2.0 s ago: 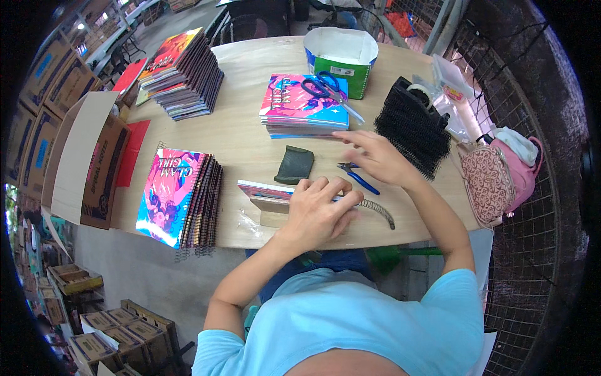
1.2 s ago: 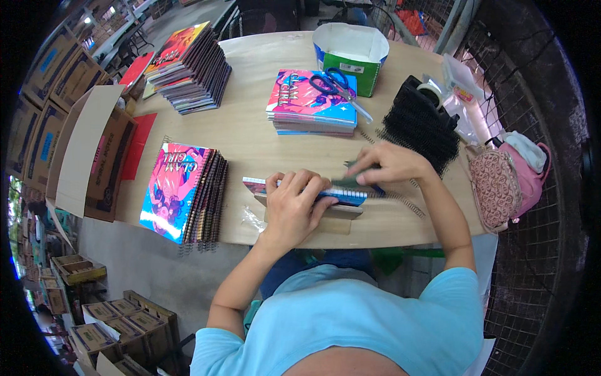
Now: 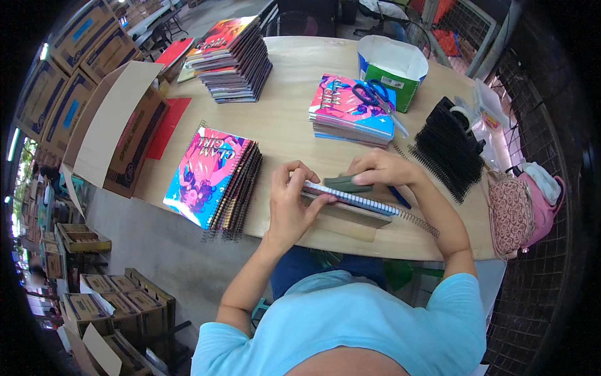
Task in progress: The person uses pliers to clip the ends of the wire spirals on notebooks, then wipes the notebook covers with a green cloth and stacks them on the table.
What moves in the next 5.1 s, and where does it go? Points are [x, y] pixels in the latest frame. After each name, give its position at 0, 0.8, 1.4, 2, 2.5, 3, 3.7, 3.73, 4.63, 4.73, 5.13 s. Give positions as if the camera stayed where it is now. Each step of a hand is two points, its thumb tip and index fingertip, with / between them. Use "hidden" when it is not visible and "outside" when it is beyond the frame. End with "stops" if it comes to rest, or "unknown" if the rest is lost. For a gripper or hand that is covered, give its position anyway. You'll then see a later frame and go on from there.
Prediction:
dark green cloth: [347, 183] [336, 170] [313, 162] [301, 164] stops
blue-handled pliers: [398, 196] [398, 196] [398, 196] [374, 155] [300, 170] [340, 175] [405, 183] stops
pink and blue Glam Girl notebook: [338, 199] [344, 197] [346, 195] [347, 195] [345, 194] [337, 181] [203, 176] stops
pink and blue Glam Girl notebook: [353, 104] [353, 104] [353, 104] [353, 104] [353, 104] [353, 104] [353, 104] [353, 104] [304, 106] [312, 137] [297, 170]
wire spiral coil: [376, 204] [356, 194] [349, 189] [349, 189] [346, 189] [336, 158] hidden hidden hidden hidden hidden
slotted cardboard notebook stand: [340, 220] [340, 220] [340, 220] [340, 220] [340, 220] [351, 218] [341, 203] [340, 202] [332, 208] stops
left hand: [330, 196]/[314, 180] [303, 186]/[289, 172] [299, 186]/[283, 167] [305, 181]/[295, 159] [305, 181]/[291, 153] [303, 173]/[315, 149] [213, 150]/[198, 130] [243, 149]/[229, 126] [253, 128]/[240, 123] [259, 151]/[245, 141] [269, 180]/[252, 158]
right hand: [367, 179]/[348, 174] [333, 163]/[328, 164] [326, 167]/[323, 154] [375, 166]/[371, 139] [324, 169]/[316, 160] [393, 178]/[397, 165] [376, 206]/[373, 183] [378, 199]/[375, 177] [378, 122]/[387, 97] [362, 140]/[366, 117] [344, 175]/[344, 163]

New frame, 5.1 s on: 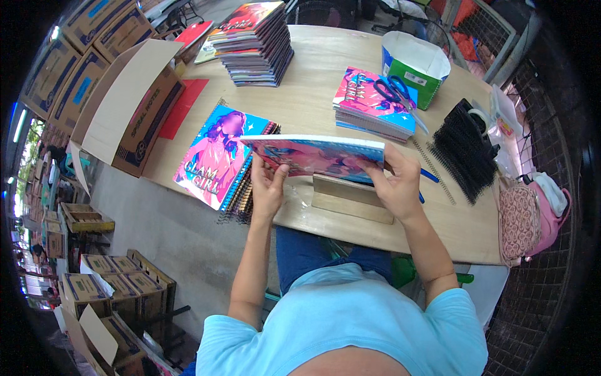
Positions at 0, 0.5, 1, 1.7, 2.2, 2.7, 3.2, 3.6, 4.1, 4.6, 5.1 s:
dark green cloth: [322, 152] [322, 152] [322, 152] [322, 152] [322, 152] [387, 147] [422, 173] [408, 165] [400, 167] [366, 152] [358, 147]
pink and blue Glam Girl notebook: [317, 157] [366, 180] [370, 176] [373, 179] [365, 184] [365, 181] [374, 182] [374, 182] [374, 185] [371, 183] [369, 182]
wire spiral coil: [434, 172] [434, 172] [463, 170] [460, 183] [461, 209] [459, 203] [452, 195] [446, 194] [428, 188] [397, 181] [382, 176]
left hand: [288, 165]/[272, 142] [339, 190]/[303, 158] [407, 187]/[411, 178] [408, 191]/[410, 184] [411, 209]/[414, 199] [413, 210]/[416, 188] [391, 195]/[388, 181] [375, 188]/[367, 167] [357, 184]/[343, 167] [336, 174]/[325, 159] [323, 170]/[309, 147]
right hand: [367, 165]/[368, 152] [426, 173]/[424, 161] [438, 175]/[434, 165] [422, 194]/[422, 186] [377, 159]/[369, 136] [387, 159]/[376, 145] [418, 188]/[402, 178] [411, 175]/[395, 165] [387, 176]/[376, 164] [368, 167]/[360, 155] [347, 156]/[342, 150]

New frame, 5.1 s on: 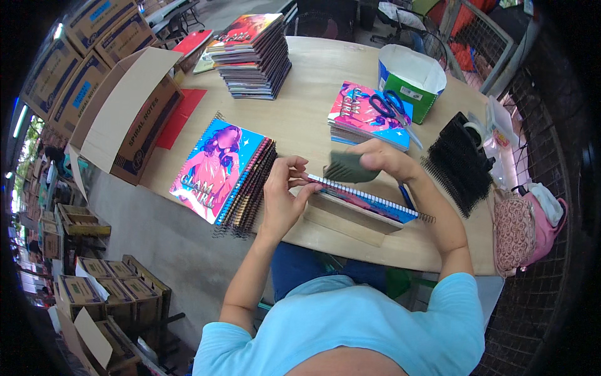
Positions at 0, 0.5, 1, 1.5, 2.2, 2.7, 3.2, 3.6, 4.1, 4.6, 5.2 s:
blue-handled pliers: [406, 194] [403, 187] [315, 151] [350, 151] [400, 190] [423, 190] stops
pink and blue Glam Girl notebook: [362, 199] [363, 200] [363, 200] [361, 200] [219, 170] stops
pink and blue Glam Girl notebook: [371, 113] [371, 113] [371, 113] [371, 113] [371, 113] [364, 104] [329, 157] [329, 174] [337, 189] [350, 186] [351, 190]
left hand: [317, 187]/[304, 164] [325, 185]/[320, 176] [325, 186]/[317, 178] [312, 172]/[315, 176] [286, 121]/[281, 108] [321, 88]/[313, 84] [281, 146]/[268, 122] [283, 160]/[264, 135] [311, 195]/[297, 162] [319, 166]/[302, 152] [394, 199]/[400, 185]
right hand: [341, 173]/[336, 166] [401, 191]/[411, 177] [340, 161]/[329, 154] [361, 153]/[364, 147] [405, 181]/[413, 165] [407, 133]/[408, 118] [362, 178]/[364, 164] [359, 192]/[360, 182] [373, 204]/[378, 193] [411, 194]/[405, 178] [433, 174]/[436, 171]

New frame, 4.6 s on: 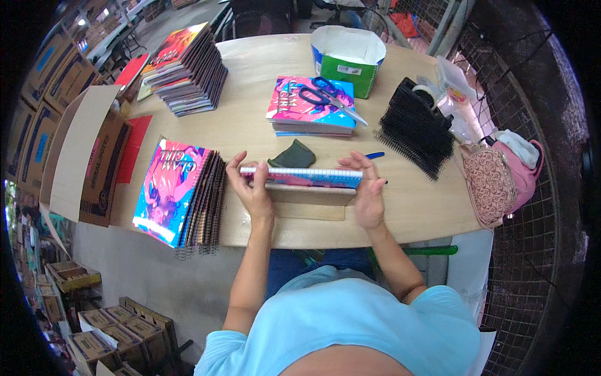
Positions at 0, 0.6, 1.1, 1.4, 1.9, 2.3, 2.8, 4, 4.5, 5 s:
dark green cloth: [293, 156] [293, 156] [293, 156] [293, 156] [293, 156] [293, 156] [285, 165] [356, 160] [337, 173] [322, 169]
pink and blue Glam Girl notebook: [301, 178] [304, 180] [305, 183] [305, 182] [305, 182] [298, 190] [296, 187] [310, 185] [304, 186] [306, 188]
wire spiral coil: hidden [401, 151] [373, 178] [375, 183] [372, 183] [362, 194] [382, 201] [385, 193] [374, 192] [366, 187]
left hand: [264, 165]/[246, 155] [348, 181]/[350, 165] [348, 188]/[349, 181] [350, 188]/[351, 181] [350, 185]/[349, 179] [348, 198]/[349, 186] [365, 200]/[359, 189] [329, 192]/[320, 182] [297, 188]/[281, 177] [301, 188]/[282, 175]
right hand: [367, 172]/[358, 156] [390, 145]/[393, 141] [372, 183]/[368, 174] [372, 184]/[371, 179] [367, 186]/[363, 177] [360, 192]/[358, 181] [292, 176]/[291, 156] [371, 162]/[343, 161] [337, 166]/[325, 163] [331, 175]/[319, 172]

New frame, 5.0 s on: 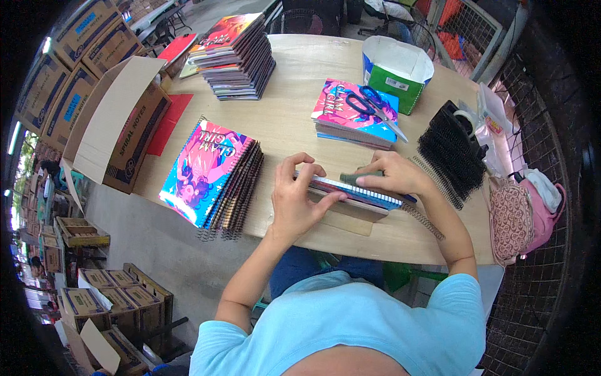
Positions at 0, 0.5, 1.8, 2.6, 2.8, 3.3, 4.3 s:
dark green cloth: [361, 178] [364, 165] [330, 160] [321, 157] stops
blue-handled pliers: [408, 198] [408, 198] [408, 198] [356, 145] [305, 147] [301, 132] [401, 188]
pink and blue Glam Girl notebook: [347, 194] [350, 194] [351, 191] [348, 187] [351, 187] [353, 187] [196, 160]
wire spiral coil: [398, 202] [392, 197] [356, 187] [353, 181] [355, 184] [355, 183] hidden
left hand: [336, 192]/[320, 176] [333, 192]/[316, 175] [299, 180]/[279, 150] [306, 172]/[297, 149] [307, 172]/[295, 144] [308, 172]/[292, 139] [157, 142]/[156, 140]
right hand: [367, 185]/[355, 180] [362, 167]/[352, 170] [321, 165]/[317, 164] [365, 161]/[359, 133] [323, 156]/[304, 145] [317, 155]/[304, 151] [397, 202]/[404, 176]

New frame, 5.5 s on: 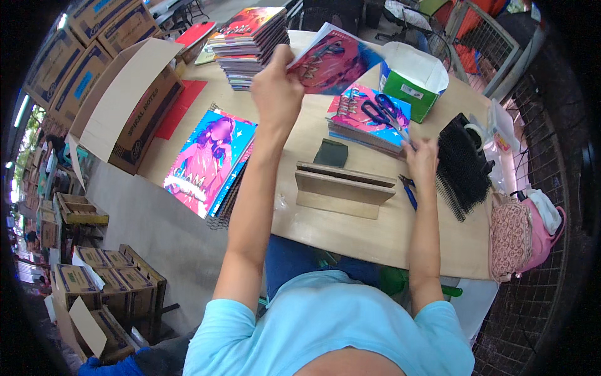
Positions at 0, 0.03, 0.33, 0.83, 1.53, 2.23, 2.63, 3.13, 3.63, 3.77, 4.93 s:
dark green cloth: [332, 153] [332, 153] [332, 153] [332, 153] [332, 153] [332, 153] [332, 153] [332, 153] [342, 158] [383, 162] [379, 179]
pink and blue Glam Girl notebook: [333, 64] [332, 63] [315, 146] [307, 155] [350, 184] [355, 184] [353, 184] [348, 188] [346, 188] [348, 186] [354, 187]
wire spiral coil: [451, 197] [451, 197] [451, 197] [451, 197] [451, 197] [423, 196] [422, 199] [418, 208] [421, 218] [427, 220] [413, 207]
left hand: [296, 73]/[290, 67] [288, 75]/[283, 70] [268, 153]/[254, 141] [267, 156]/[249, 138] [317, 180]/[309, 165] [396, 197]/[398, 194] [393, 199]/[396, 196] [400, 212]/[401, 198] [398, 213]/[400, 201] [392, 205]/[392, 193] [338, 183]/[326, 170]
right hand: [408, 137]/[416, 122] [408, 135]/[420, 117] [365, 154]/[368, 134] [353, 157]/[350, 142] [418, 182]/[418, 175] [419, 197]/[418, 186] [408, 206]/[409, 198] [405, 192]/[402, 171] [348, 175]/[334, 158] [389, 174]/[376, 164] [377, 179]/[367, 169]

